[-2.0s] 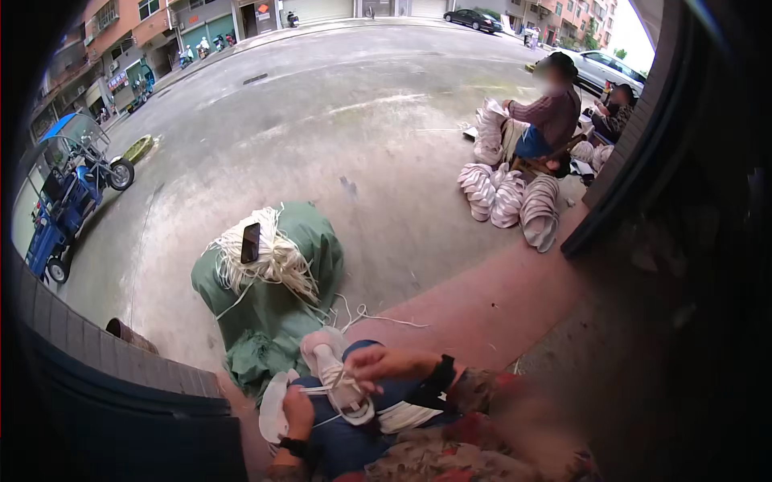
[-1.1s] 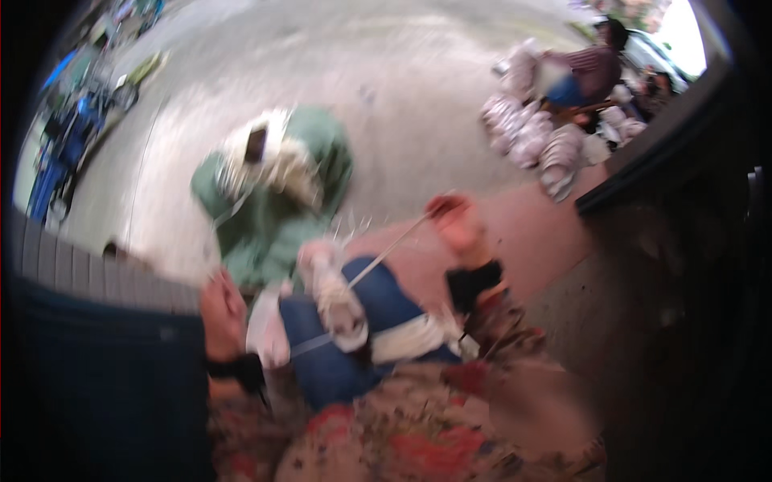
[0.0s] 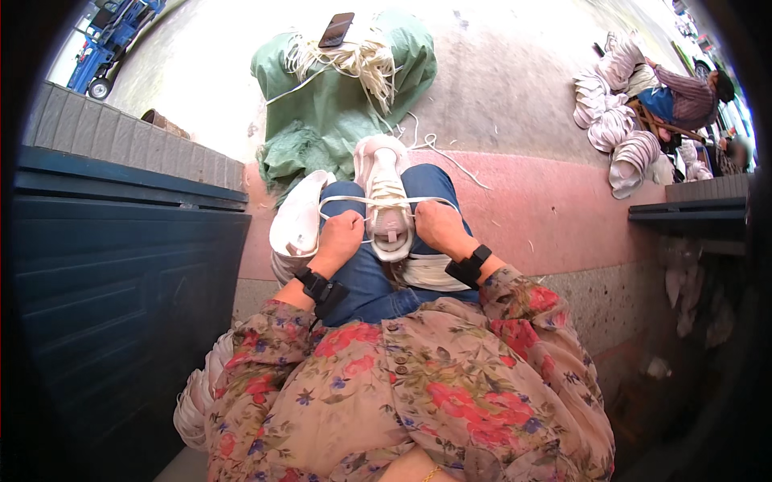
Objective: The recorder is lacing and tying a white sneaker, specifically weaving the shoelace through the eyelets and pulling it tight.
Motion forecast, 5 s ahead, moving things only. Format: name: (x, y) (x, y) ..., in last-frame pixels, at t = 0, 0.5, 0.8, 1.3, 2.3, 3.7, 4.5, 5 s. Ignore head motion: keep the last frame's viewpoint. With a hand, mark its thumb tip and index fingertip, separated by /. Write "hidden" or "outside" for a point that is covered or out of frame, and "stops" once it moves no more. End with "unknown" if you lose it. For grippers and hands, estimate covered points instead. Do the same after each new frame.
white sneaker upper: (386, 202) (387, 198) (384, 195) (386, 195) (380, 201) (371, 197) hidden hidden
white shoelace: (387, 199) (386, 204) (384, 200) (386, 200) (391, 201) (409, 193) (409, 193) hidden
white sneaker upper: (298, 217) (298, 217) (298, 217) (298, 217) (298, 217) (326, 246) (376, 196) (393, 201)
left hand: (360, 219)/(359, 220) (364, 226)/(362, 225) (381, 229)/(378, 228) (368, 227)/(366, 224) (369, 160)/(368, 163) (297, 244)/(305, 242) (366, 240)/(366, 221) (380, 265)/(386, 248)
right hand: (422, 216)/(425, 219) (408, 225)/(410, 224) (408, 224)/(409, 222) (411, 223)/(412, 215) (418, 154)/(419, 153) (310, 255)/(323, 260) (420, 213)/(413, 224) (415, 227)/(402, 230)

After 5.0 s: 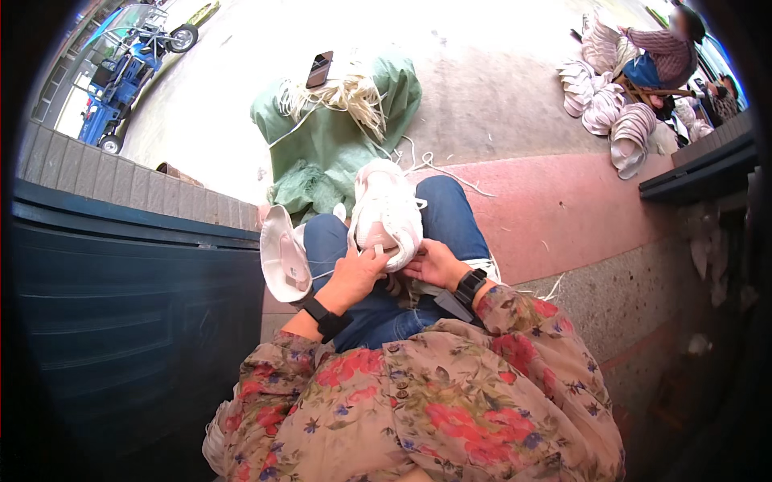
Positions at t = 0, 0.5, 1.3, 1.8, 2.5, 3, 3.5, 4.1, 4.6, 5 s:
white shoelace: hidden hidden hidden hidden hidden (430, 274) (405, 272) (379, 228) (386, 207) (386, 206)
left hand: (382, 278)/(386, 260) (386, 258)/(380, 249) (373, 249)/(366, 252) (371, 281)/(376, 275) (429, 290)/(422, 289) (416, 276)/(418, 274) (392, 262)/(391, 260) (372, 219)/(372, 231) (382, 215)/(373, 207) (384, 212)/(373, 209)
right hand: (414, 239)/(402, 244) (406, 236)/(411, 217) (401, 244)/(393, 235) (446, 245)/(439, 241) (455, 285)/(455, 279) (456, 288)/(448, 265) (426, 289)/(415, 276) (387, 229)/(390, 231) (397, 201)/(398, 205) (396, 203)/(400, 206)

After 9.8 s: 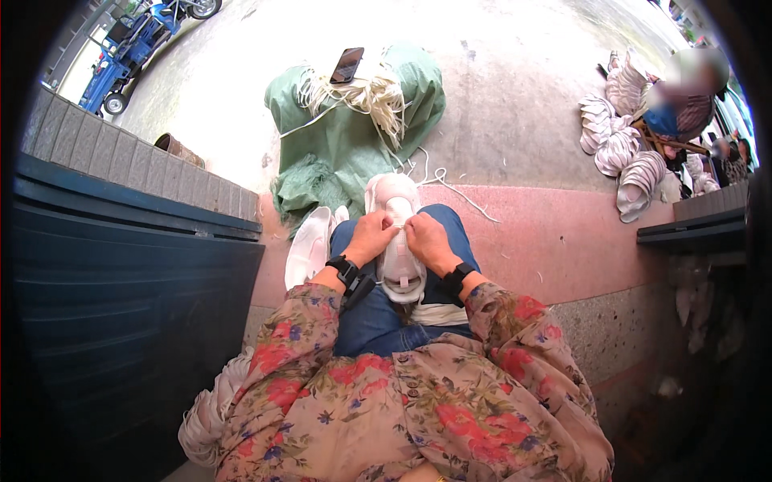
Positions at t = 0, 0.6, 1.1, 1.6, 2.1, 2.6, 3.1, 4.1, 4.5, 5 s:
left hand: (397, 228)/(389, 226) (398, 226)/(393, 224) (396, 226)/(391, 226) (397, 227)/(391, 227) (399, 228)/(393, 227) (398, 226)/(394, 226) (397, 230)/(396, 223) (395, 228)/(395, 223) (219, 213)/(217, 214) (111, 249)/(115, 246)
right hand: (409, 226)/(411, 226) (410, 225)/(412, 226) (409, 224)/(411, 228) (405, 226)/(409, 228) (403, 226)/(402, 221) (404, 224)/(404, 217) (405, 230)/(403, 220) (405, 222)/(403, 215) (461, 259)/(464, 249) (689, 216)/(692, 200)

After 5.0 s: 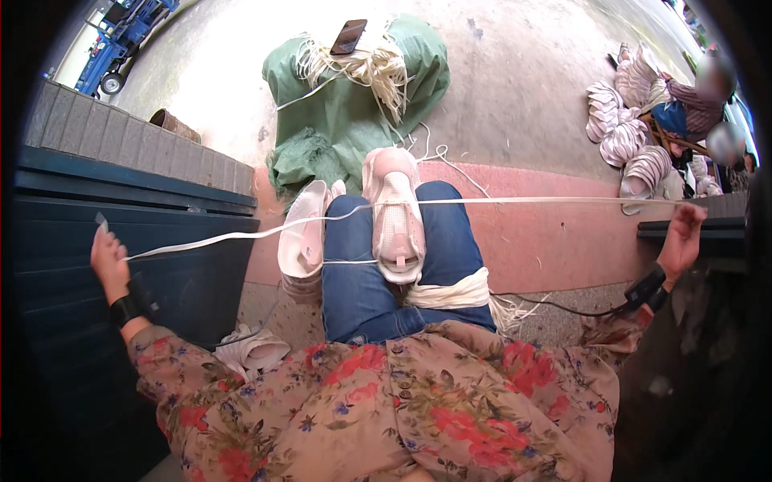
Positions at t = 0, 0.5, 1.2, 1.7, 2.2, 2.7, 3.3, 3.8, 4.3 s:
left hand: (101, 230)/(105, 227) (394, 213)/(395, 216) (401, 196)/(402, 199) (373, 213)/(376, 219) (377, 200)/(374, 204) (380, 205)/(380, 204) (386, 208)/(385, 207) (385, 208)/(383, 209) (388, 221)/(380, 209)
right hand: (697, 217)/(701, 201) (429, 223)/(425, 221) (418, 206)/(416, 204) (404, 217)/(417, 212) (417, 217)/(417, 211) (416, 219)/(411, 206) (414, 219)/(409, 211) (412, 224)/(415, 224) (418, 144)/(419, 142)

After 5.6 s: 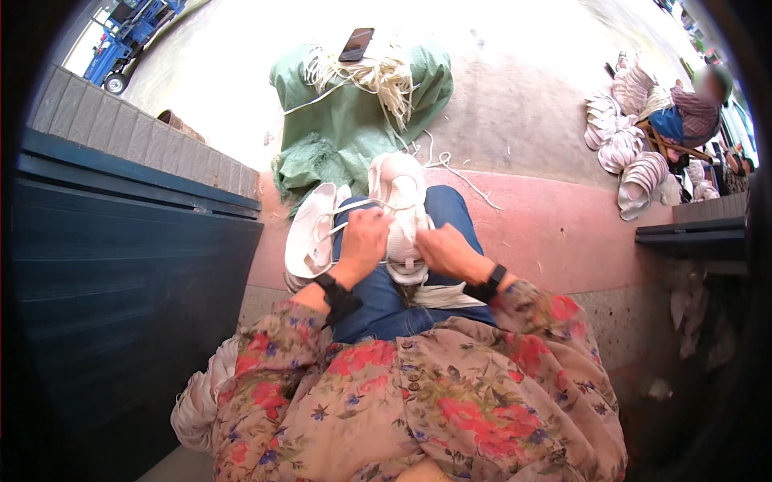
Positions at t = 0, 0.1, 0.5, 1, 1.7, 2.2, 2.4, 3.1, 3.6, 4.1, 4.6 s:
white shoelace: (396, 208) (405, 214) (418, 214) (406, 221) (461, 188) (497, 160) (499, 168) (418, 209) (419, 215) (417, 215) (420, 221)
left hand: (387, 231)/(391, 221) (404, 241)/(409, 232) (464, 263)/(470, 257) (409, 228)/(407, 230) (375, 196)/(376, 192) (413, 205)/(417, 203) (413, 206)/(416, 202) (389, 202)/(388, 203) (385, 193)/(383, 188) (397, 201)/(397, 203) (391, 207)/(395, 203)
right hand: (420, 245)/(425, 245) (432, 263)/(440, 262) (456, 206)/(445, 207) (412, 223)/(403, 217) unknown

